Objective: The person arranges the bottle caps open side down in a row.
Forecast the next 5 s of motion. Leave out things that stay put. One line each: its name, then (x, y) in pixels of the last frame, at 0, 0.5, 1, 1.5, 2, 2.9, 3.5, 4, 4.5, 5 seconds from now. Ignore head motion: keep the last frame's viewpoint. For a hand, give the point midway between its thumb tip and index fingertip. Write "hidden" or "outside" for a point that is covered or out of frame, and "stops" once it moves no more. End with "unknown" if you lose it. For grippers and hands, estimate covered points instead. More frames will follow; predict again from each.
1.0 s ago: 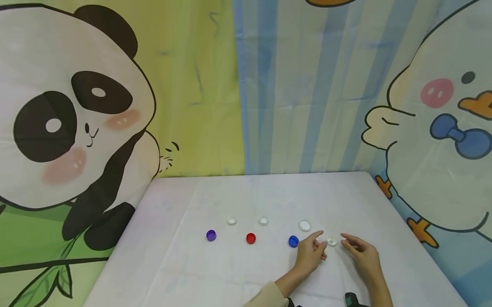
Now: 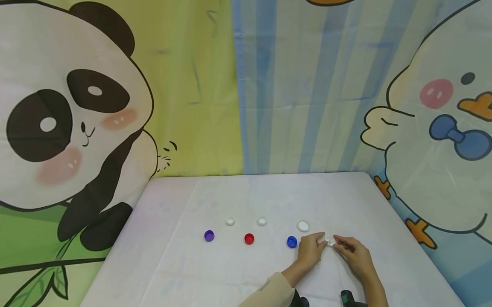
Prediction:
white bottle cap with printed code: (331, 242) (330, 242) (330, 243) (330, 242) (332, 241) (313, 227) (298, 229) (295, 229) (293, 232) (293, 232)
left hand: (325, 238) (326, 241) (327, 242) (327, 242) (329, 241) (308, 227) (293, 230) (290, 230) (287, 234) (288, 235)
right hand: (334, 243) (332, 243) (332, 244) (333, 244) (334, 241) (316, 228) (301, 230) (298, 231) stops

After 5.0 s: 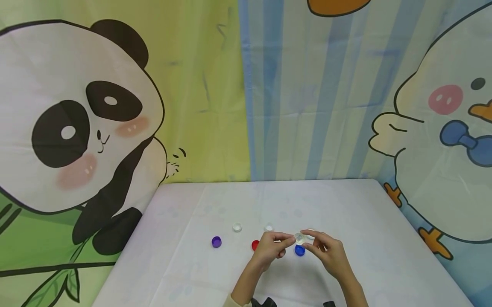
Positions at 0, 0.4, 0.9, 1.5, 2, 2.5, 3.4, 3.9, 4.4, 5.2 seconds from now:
white bottle cap with printed code: (299, 238) (299, 238) (295, 233) (301, 241) (299, 242) (299, 242) (299, 242) (311, 238) (326, 239) (335, 247)
left hand: (295, 241) (294, 241) (290, 238) (294, 243) (294, 244) (293, 243) (296, 244) (306, 240) (324, 241) (333, 248)
right hand: (303, 241) (302, 240) (304, 239) (304, 244) (301, 243) (301, 243) (302, 244) (313, 240) (330, 242) (336, 248)

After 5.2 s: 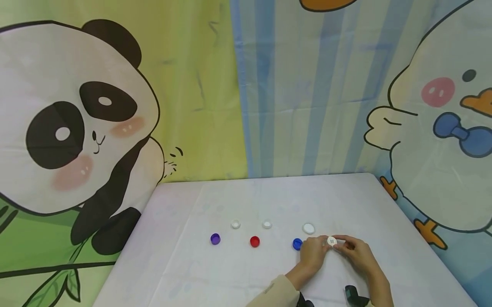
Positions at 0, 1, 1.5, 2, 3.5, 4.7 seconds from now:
blue bottle cap: (297, 244) (297, 244) (297, 244) (297, 244) (294, 240) (288, 236)
left hand: (329, 242) (328, 241) (313, 231) (296, 236) (291, 242) (284, 239)
right hand: (333, 242) (334, 243) (335, 239) (313, 241) (296, 243) (291, 240)

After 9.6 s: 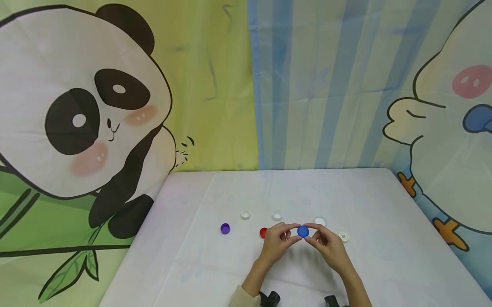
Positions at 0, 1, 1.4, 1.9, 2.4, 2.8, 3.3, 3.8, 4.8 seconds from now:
red bottle cap: (263, 232) (263, 232) (263, 232) (263, 232) (263, 232) (263, 232) (263, 232) (264, 232) (271, 225)
left hand: (299, 234) (300, 236) (300, 237) (300, 238) (285, 225) (261, 222) (260, 232) (260, 234) (267, 227)
right hand: (305, 234) (305, 236) (305, 239) (305, 238) (300, 229) (280, 226) (267, 234) (265, 235) (273, 228)

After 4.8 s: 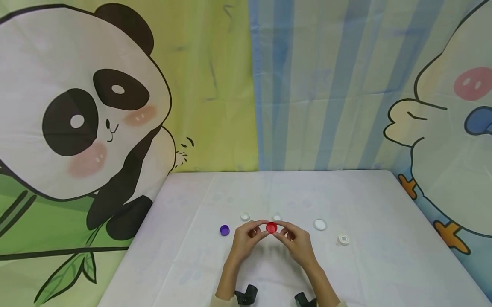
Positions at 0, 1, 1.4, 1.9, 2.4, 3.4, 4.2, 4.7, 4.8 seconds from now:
red bottle cap: (271, 228) (281, 233) stops
left hand: (266, 229) (275, 234) (272, 231) (275, 234) (277, 236) stops
right hand: (273, 230) (283, 236) stops

